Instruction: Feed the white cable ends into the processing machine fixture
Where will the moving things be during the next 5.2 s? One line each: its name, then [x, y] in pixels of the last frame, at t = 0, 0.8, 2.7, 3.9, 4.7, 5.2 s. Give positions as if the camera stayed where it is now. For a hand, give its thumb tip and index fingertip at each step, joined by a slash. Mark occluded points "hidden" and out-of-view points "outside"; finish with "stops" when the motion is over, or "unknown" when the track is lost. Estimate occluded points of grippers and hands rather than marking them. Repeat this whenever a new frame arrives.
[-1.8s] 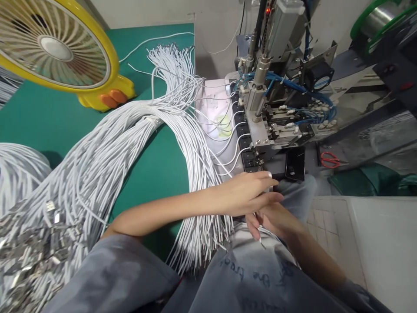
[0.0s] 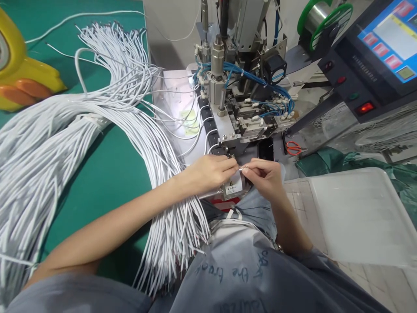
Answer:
white cable: [240, 169] [231, 155] [226, 157] [211, 146] stops
white cable: hidden hidden hidden [235, 199] [243, 171] [241, 170]
left hand: [233, 171]/[234, 172] [221, 161]/[225, 157] [210, 166]/[210, 170] [247, 184]/[248, 176] [240, 174]/[244, 175] [232, 173]/[241, 175]
right hand: [242, 170]/[241, 175] [238, 155]/[236, 156] [238, 152]/[240, 159] [225, 197]/[225, 206] [251, 170]/[245, 169] [245, 173]/[244, 181]

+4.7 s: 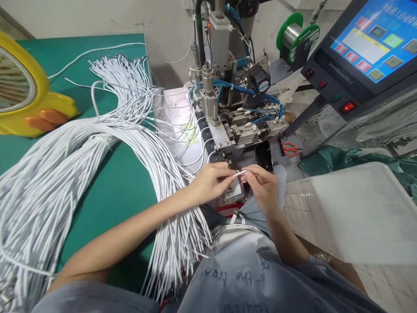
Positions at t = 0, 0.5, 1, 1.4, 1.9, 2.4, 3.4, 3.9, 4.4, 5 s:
white cable: [238, 174] [237, 173] [237, 175] [236, 173] [229, 163] [229, 163] [225, 165] [219, 161] [214, 155] [210, 155]
white cable: hidden hidden hidden hidden hidden hidden hidden hidden [203, 205] [245, 179]
left hand: [235, 177]/[240, 178] [229, 177]/[238, 178] [236, 177]/[239, 181] [233, 176]/[235, 177] [219, 168]/[223, 167] [216, 169]/[226, 163] [210, 172]/[211, 176] [208, 168]/[209, 170] [212, 164]/[210, 168] [239, 181]/[245, 180]
right hand: [246, 173]/[240, 172] [241, 176]/[240, 184] [240, 175]/[238, 181] [239, 173]/[237, 176] [236, 161]/[232, 161] [232, 160]/[231, 164] [234, 158]/[237, 165] [244, 163]/[243, 170] [208, 214]/[206, 218] [248, 182]/[245, 178]

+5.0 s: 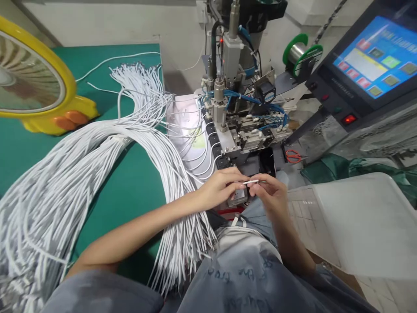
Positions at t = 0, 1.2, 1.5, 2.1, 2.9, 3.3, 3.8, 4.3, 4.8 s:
white cable: [250, 182] [244, 178] [242, 178] [235, 165] stops
left hand: [245, 183]/[250, 183] [241, 180]/[244, 184] [233, 178]/[240, 179] [225, 170]/[225, 171] [223, 171]/[234, 166] stops
right hand: [253, 185]/[250, 181] [246, 177]/[240, 181] [245, 178]/[242, 182] [243, 165]/[239, 165] [236, 163]/[236, 166] stops

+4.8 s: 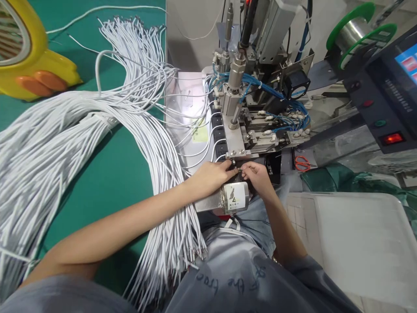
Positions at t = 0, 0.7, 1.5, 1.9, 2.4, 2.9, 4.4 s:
white cable: [239, 170] [238, 169] [238, 169] [232, 171] [221, 157] stops
white cable: hidden hidden hidden hidden hidden [203, 211] [247, 191]
left hand: [225, 175]/[236, 169] [223, 174]/[236, 169] [223, 175]/[235, 168] [217, 180]/[215, 181] [212, 166]/[216, 163] [214, 166]/[214, 168] [245, 192]/[241, 195]
right hand: [242, 167]/[241, 170] [242, 167]/[240, 171] [241, 166]/[242, 174] [243, 165]/[242, 171] [257, 180]/[252, 186] [208, 224]/[205, 228] [251, 191]/[246, 186]

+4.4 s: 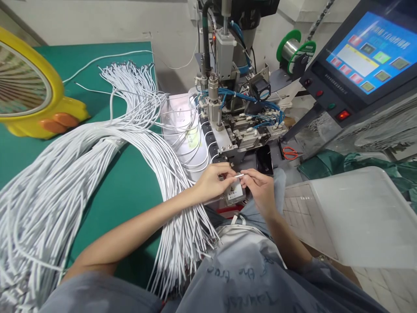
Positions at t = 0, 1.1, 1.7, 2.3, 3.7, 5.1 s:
white cable: [238, 177] [238, 175] [232, 164] [232, 163] [226, 167] [214, 158]
left hand: [237, 177]/[235, 181] [231, 177]/[235, 178] [222, 169]/[224, 169] [220, 171]/[231, 163] [212, 174]/[213, 177] [241, 186]/[238, 186]
right hand: [242, 176]/[237, 174] [240, 175]/[241, 181] [238, 163]/[235, 164] [235, 162]/[234, 165] [235, 161]/[237, 167] [214, 215]/[208, 216]

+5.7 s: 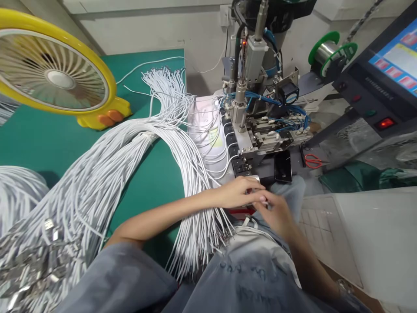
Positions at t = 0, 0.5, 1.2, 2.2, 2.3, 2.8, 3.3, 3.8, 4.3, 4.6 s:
white cable: [263, 201] [260, 178] [260, 178] [260, 177] [259, 176] [250, 167] [251, 166] [251, 166] [246, 167] [246, 167]
left hand: [266, 200]/[268, 198] [260, 179]/[259, 181] [263, 180]/[254, 181] [253, 175]/[250, 179] [253, 177]/[252, 178] [245, 169]/[242, 172] [244, 169]/[249, 167] [240, 171]/[247, 167] [231, 172]/[231, 176] [232, 172]/[232, 176]
right hand: [252, 201]/[249, 201] [264, 177]/[259, 176] [265, 177]/[259, 177] [262, 178]/[262, 184] [262, 176]/[262, 182] [257, 165]/[254, 165] [254, 165]/[252, 166] [254, 163]/[252, 166] [252, 163]/[255, 170] [253, 163]/[254, 169]

